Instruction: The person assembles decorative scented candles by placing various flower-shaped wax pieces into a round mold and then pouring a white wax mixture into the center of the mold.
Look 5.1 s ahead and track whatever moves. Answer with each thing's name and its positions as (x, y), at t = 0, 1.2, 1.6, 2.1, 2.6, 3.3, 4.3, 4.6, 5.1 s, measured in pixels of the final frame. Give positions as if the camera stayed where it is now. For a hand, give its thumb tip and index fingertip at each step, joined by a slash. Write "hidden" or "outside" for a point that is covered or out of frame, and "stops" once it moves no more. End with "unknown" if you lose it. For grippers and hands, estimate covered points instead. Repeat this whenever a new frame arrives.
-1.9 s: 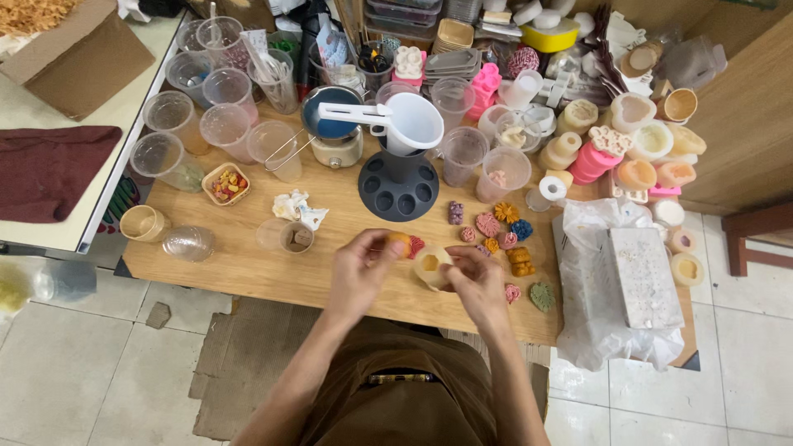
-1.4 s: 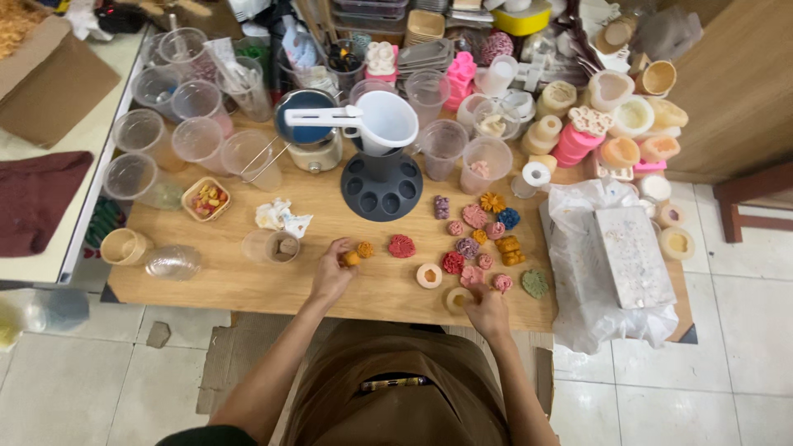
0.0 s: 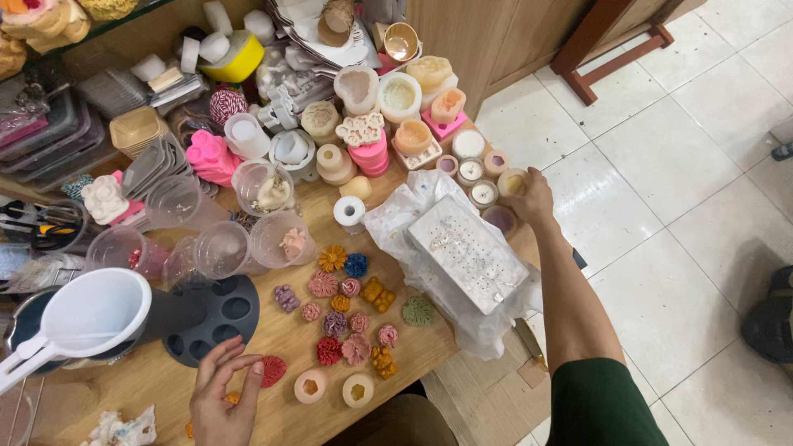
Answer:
round blossom silicone mold: (514, 186) outside outside outside outside outside outside outside outside
yellow wax blossom: (514, 185) outside outside outside hidden hidden outside outside outside
left hand: (260, 363)/(258, 357) outside outside outside outside/(204, 408) outside/(142, 433) outside/(153, 433) outside/(139, 432) outside/(171, 422)
right hand: (501, 200)/(532, 168) (179, 441)/(181, 433) outside outside/(161, 435) outside outside outside outside outside/(161, 434)

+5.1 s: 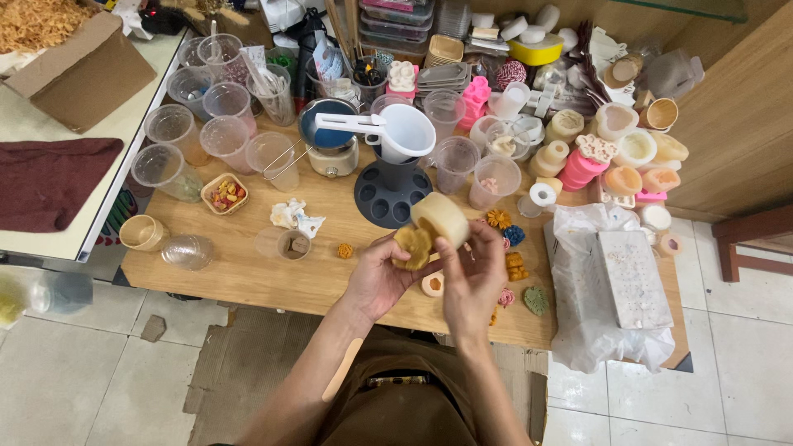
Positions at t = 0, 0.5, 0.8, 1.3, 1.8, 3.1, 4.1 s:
round blossom silicone mold: (441, 221) (487, 230) (497, 238) (521, 252) (708, 306) hidden (703, 343)
yellow wax blossom: (413, 245) (362, 260) (356, 274) (360, 270) hidden hidden (357, 275)
round daisy silicone mold: hidden hidden hidden hidden hidden (716, 303) (454, 262)
purple wax daisy: hidden hidden hidden hidden hidden (717, 303) (454, 262)
left hand: (405, 247)/(428, 230) (362, 248)/(369, 240) (365, 285)/(360, 263) (365, 283)/(360, 253) (424, 246)/(424, 239) (516, 249)/(521, 235) (420, 241)/(434, 259)
right hand: (443, 240)/(464, 224) (511, 239)/(511, 232) (525, 246)/(516, 241) (542, 262)/(536, 258) (725, 328)/(712, 320) (688, 313)/(730, 300) (452, 255)/(454, 228)

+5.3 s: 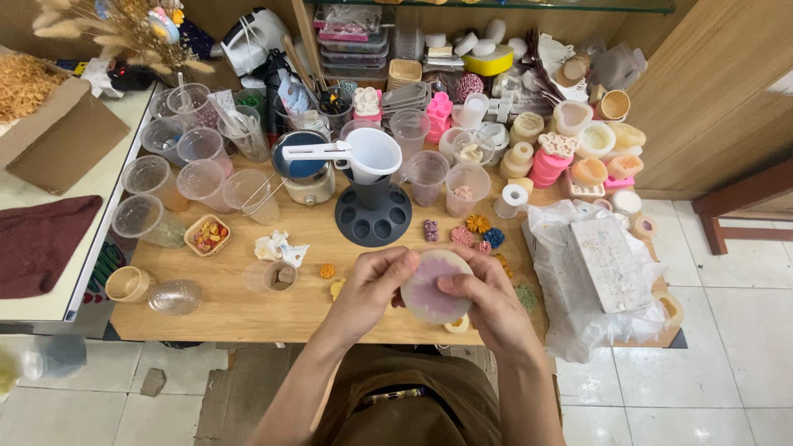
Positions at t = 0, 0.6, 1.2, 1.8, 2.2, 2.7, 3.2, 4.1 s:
round daisy silicone mold: (437, 286) (437, 275) (428, 255) (424, 263) (425, 273) (413, 268) (411, 278) (407, 264)
purple wax daisy: (437, 286) (437, 275) (428, 255) (423, 263) (425, 273) (413, 267) (411, 278) (406, 265)
left hand: (412, 258)/(423, 279) (402, 246)/(412, 276) (393, 242)/(411, 265) (392, 238)/(408, 264) (396, 240)/(412, 268) (382, 237)/(406, 257) (383, 236)/(403, 261) (373, 229)/(399, 246)
right hand: (443, 283)/(421, 258) (449, 256)/(428, 253) (440, 263)/(424, 249) (436, 248)/(420, 244) (432, 248)/(409, 249) (426, 262)/(412, 255) (418, 257)/(401, 254) (418, 262)/(403, 257)

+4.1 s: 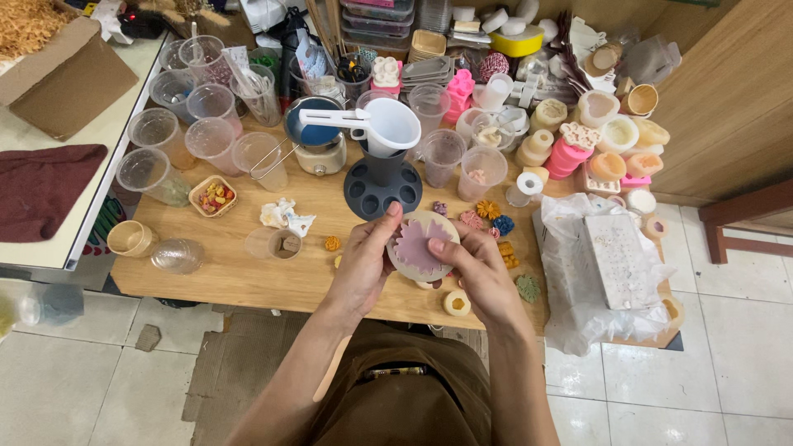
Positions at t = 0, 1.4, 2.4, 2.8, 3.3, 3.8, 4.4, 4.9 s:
round daisy silicone mold: (424, 245) (430, 253) (437, 250) (447, 249) (445, 247) (428, 220) (430, 213) (449, 211)
purple wax daisy: (423, 245) (428, 253) (437, 247) (449, 246) (444, 245) (431, 239) (415, 231) (417, 234)
left hand: (391, 206)/(415, 225) (405, 218)/(422, 228) (405, 217)/(431, 227) (418, 214)/(445, 227) (414, 206)/(444, 218) (399, 211)/(423, 214) (409, 226)/(421, 207) (405, 240)/(414, 212)
right hand: (436, 244)/(419, 237) (446, 243)/(430, 242) (476, 223)/(451, 224) (484, 229)/(459, 225) (485, 225)/(461, 224) (417, 238)/(439, 221) (433, 229)/(454, 221) (468, 220)/(465, 223)

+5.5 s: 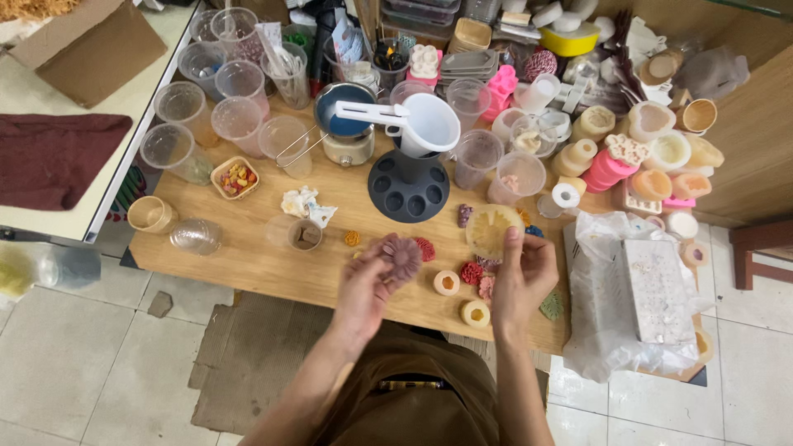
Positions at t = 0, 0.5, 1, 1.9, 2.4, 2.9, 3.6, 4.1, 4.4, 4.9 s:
round daisy silicone mold: (494, 232) (460, 245) (468, 248) (433, 249) (343, 212) (362, 216) (438, 253) (448, 260) stops
purple wax daisy: (399, 256) (342, 259) stops
small peach silicone mold: (694, 254) (694, 254) (694, 254) (694, 254) (694, 254) (694, 254) (694, 254) (694, 254) (694, 254) (723, 275)
small purple wax flower: (698, 254) (698, 254) (698, 254) (698, 254) (698, 254) (698, 254) (698, 254) (698, 254) (698, 254) (718, 277)
left hand: (387, 263)/(398, 238) (333, 260)/(339, 243) (346, 259)/(340, 248) (412, 274)/(407, 266) (324, 227)/(314, 222) (274, 181)/(278, 171) (486, 160)/(494, 148) (520, 208)/(509, 221) (555, 232)/(544, 240) (563, 229)/(559, 226)
right hand: (519, 232)/(514, 244) (487, 235)/(475, 249) (505, 239)/(491, 248) (460, 236)/(453, 244) (367, 197)/(359, 206) (383, 197)/(375, 206) (446, 256)/(454, 248) (754, 335)/(743, 334) (705, 297)/(735, 286) (693, 282)/(718, 272)

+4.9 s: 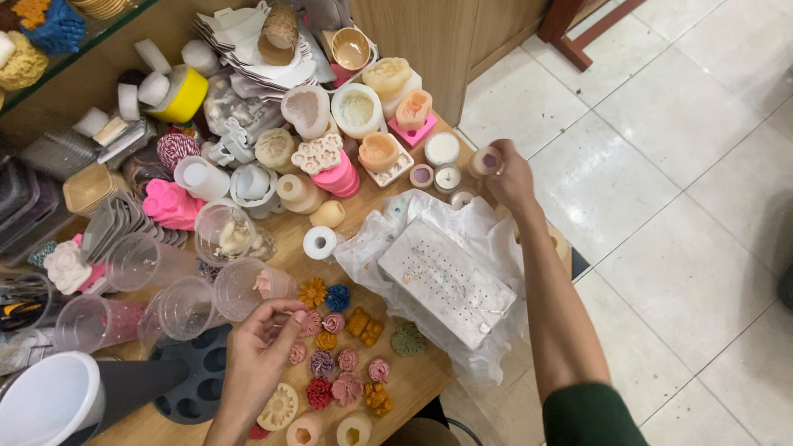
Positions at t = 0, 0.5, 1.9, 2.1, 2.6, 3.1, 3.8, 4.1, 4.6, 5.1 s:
small peach silicone mold: (487, 162) outside outside outside outside outside outside outside outside outside
small purple wax flower: (489, 161) outside outside outside outside outside outside outside outside (188, 435)
left hand: (300, 315)/(300, 308) outside/(264, 408) outside outside outside outside outside outside outside/(164, 445) (200, 424)/(181, 410)
right hand: (485, 174)/(492, 147) outside/(240, 432) outside outside outside outside outside outside/(253, 431) (273, 440)/(283, 429) (295, 412)/(301, 406)

